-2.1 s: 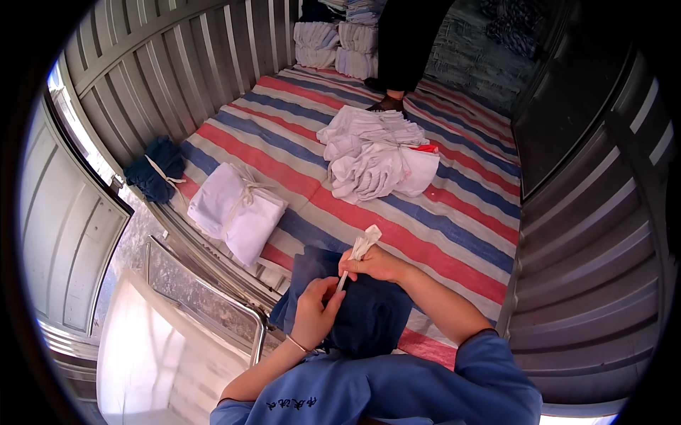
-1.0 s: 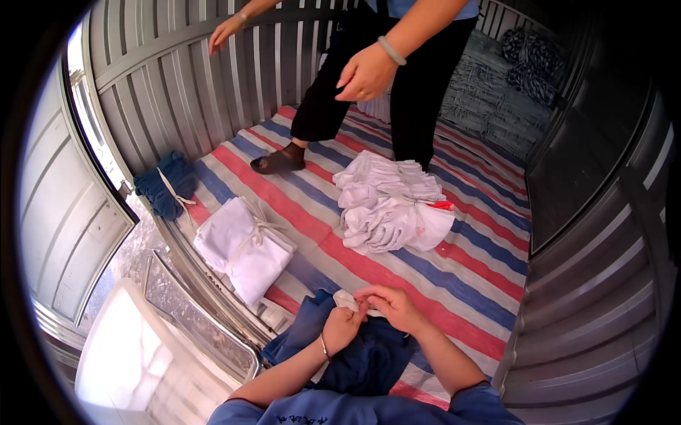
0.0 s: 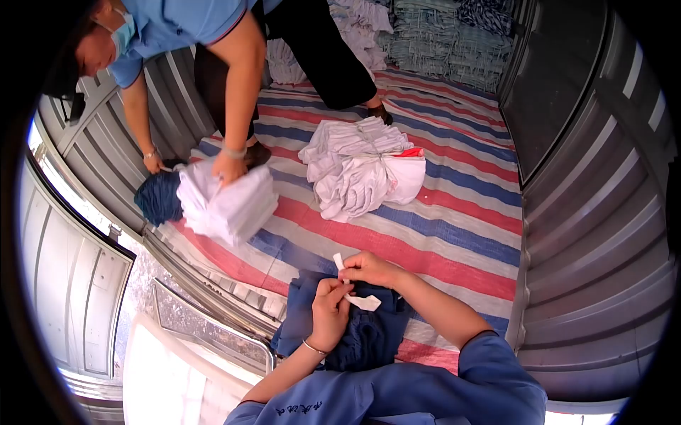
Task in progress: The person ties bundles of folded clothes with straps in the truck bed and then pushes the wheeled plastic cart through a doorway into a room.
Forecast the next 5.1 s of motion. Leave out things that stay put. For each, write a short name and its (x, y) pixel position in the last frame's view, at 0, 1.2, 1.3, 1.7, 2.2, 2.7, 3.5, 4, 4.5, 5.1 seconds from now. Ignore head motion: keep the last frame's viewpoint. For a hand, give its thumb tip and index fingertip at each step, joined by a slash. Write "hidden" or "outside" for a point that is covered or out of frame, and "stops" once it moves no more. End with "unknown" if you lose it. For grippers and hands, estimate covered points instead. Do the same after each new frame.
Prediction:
bundle of folded navy clothes: (349, 327) (336, 323) (337, 324) (325, 325) (335, 319) (319, 315) (340, 333) stops
white cloth strap: (350, 292) (343, 287) (338, 280) (346, 318) (350, 295) (338, 293) (321, 308) (321, 309) (332, 318) (332, 313)
left hand: (347, 292)/(351, 284) (328, 296)/(332, 306) (331, 296)/(333, 300) (338, 318)/(338, 315) (335, 299)/(332, 299) (326, 295)/(325, 297) (344, 305)/(339, 310) (339, 303)/(339, 298) (331, 312)/(325, 297) (329, 308)/(330, 295)
right hand: (341, 272)/(344, 277) (327, 259)/(330, 263) (328, 258)/(331, 264) (325, 258)/(328, 265) (334, 265)/(335, 265) (328, 246)/(331, 250) (331, 305)/(329, 297) (341, 316)/(345, 311) (339, 307)/(337, 299) (342, 306)/(334, 301)

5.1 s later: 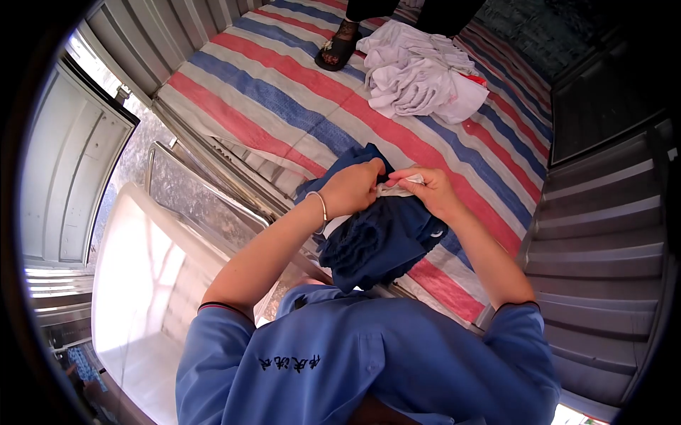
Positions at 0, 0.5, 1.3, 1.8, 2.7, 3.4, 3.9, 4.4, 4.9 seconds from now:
bundle of folded navy clothes: (371, 223) (371, 223) (358, 218) (352, 136) hidden hidden hidden hidden hidden
white cloth strap: (385, 190) (390, 196) (368, 193) (343, 98) hidden hidden hidden hidden hidden
white wheeled plastic cart: (154, 308) (154, 308) (154, 308) (154, 308) (166, 352) (159, 380) (159, 422) outside outside
left hand: (375, 187)/(380, 173) (376, 190)/(380, 182) (339, 185)/(339, 167) (274, 129)/(264, 105) (191, 402)/(205, 421) outside outside outside outside
right hand: (397, 185)/(390, 178) (401, 198)/(395, 198) (460, 199)/(451, 196) (440, 136)/(422, 129) (239, 202)/(238, 190) (186, 287)/(189, 286) (179, 399)/(184, 401) (151, 409)/(145, 409) outside

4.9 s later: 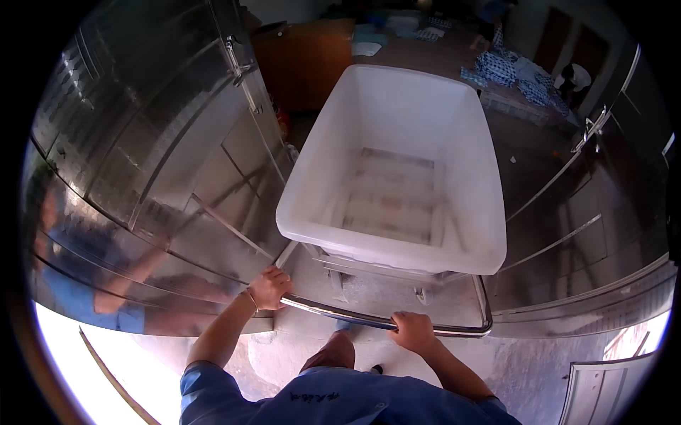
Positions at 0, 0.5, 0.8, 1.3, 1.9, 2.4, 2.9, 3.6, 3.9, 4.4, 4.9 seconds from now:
white wheeled plastic cart: (394, 181) (400, 115) (412, 90) (427, 77) (447, 72) (471, 72) stops
stainless steel door leaf: (580, 207) (580, 207) (580, 207) (580, 207) (601, 198) (613, 206) (596, 215) (571, 296) (586, 294) (568, 321) (552, 383)
stainless steel door leaf: (170, 186) (170, 186) (170, 186) (170, 186) (170, 186) (170, 186) (170, 186) (170, 186) (170, 186) (440, 189) (399, 280)
left hand: (286, 297)/(287, 288) (301, 177)/(299, 164) (339, 132)/(333, 120) (396, 103)/(389, 100) (465, 99)/(459, 96) (508, 103)/(519, 99) (535, 108)/(541, 112) (529, 136)/(535, 144) (527, 133)/(534, 143) (524, 183)/(530, 198) (513, 339)/(518, 344)
right hand: (388, 327)/(397, 320) (374, 197)/(381, 193) (401, 144)/(404, 140) (525, 113)/(528, 110) (585, 124)/(588, 130) (562, 112)/(563, 110) (445, 53)/(448, 45) (270, 60)/(258, 63) (341, 98)/(327, 102) (453, 186)/(444, 194) (446, 333)/(445, 358)

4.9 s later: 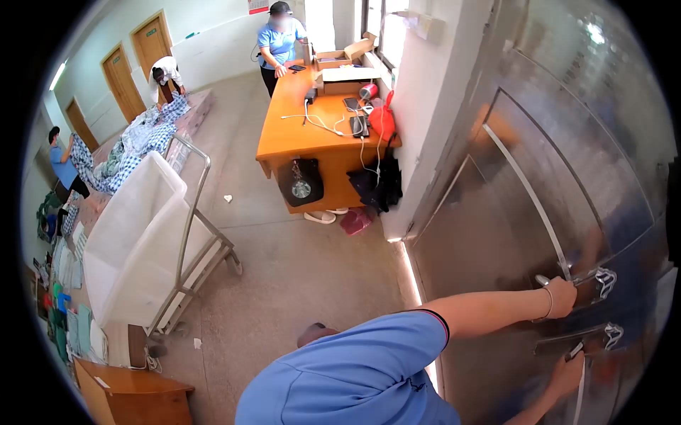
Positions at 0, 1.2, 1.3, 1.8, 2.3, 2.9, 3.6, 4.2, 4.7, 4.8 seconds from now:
white wheeled plastic cart: (147, 242) (147, 242) (137, 224) (143, 223) (141, 202) (148, 189) (146, 171) stops
stainless steel door leaf: (527, 212) (450, 218) stops
left hand: (568, 308)/(563, 298) (218, 176)/(213, 166) (208, 168)/(201, 160) (208, 165)/(202, 162) (201, 141)/(195, 140) (194, 128)/(190, 127) (190, 118)/(188, 122) (180, 133)/(178, 137) stops
right hand: (570, 354)/(580, 348) (370, 273)/(378, 265) (344, 254)/(348, 247) (264, 156)/(262, 153) (249, 147)/(251, 146) (239, 135)/(239, 135) (240, 103)/(239, 105) (231, 98)/(232, 100) stops

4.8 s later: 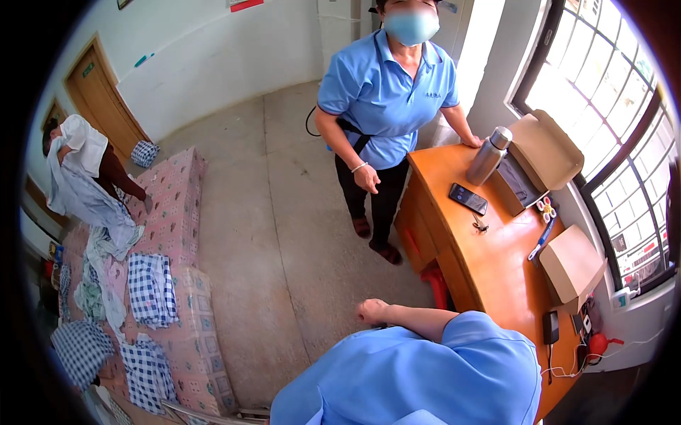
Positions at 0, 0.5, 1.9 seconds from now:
right hand: (364, 317)/(363, 317) (387, 321)/(384, 320) (385, 328)/(384, 326)

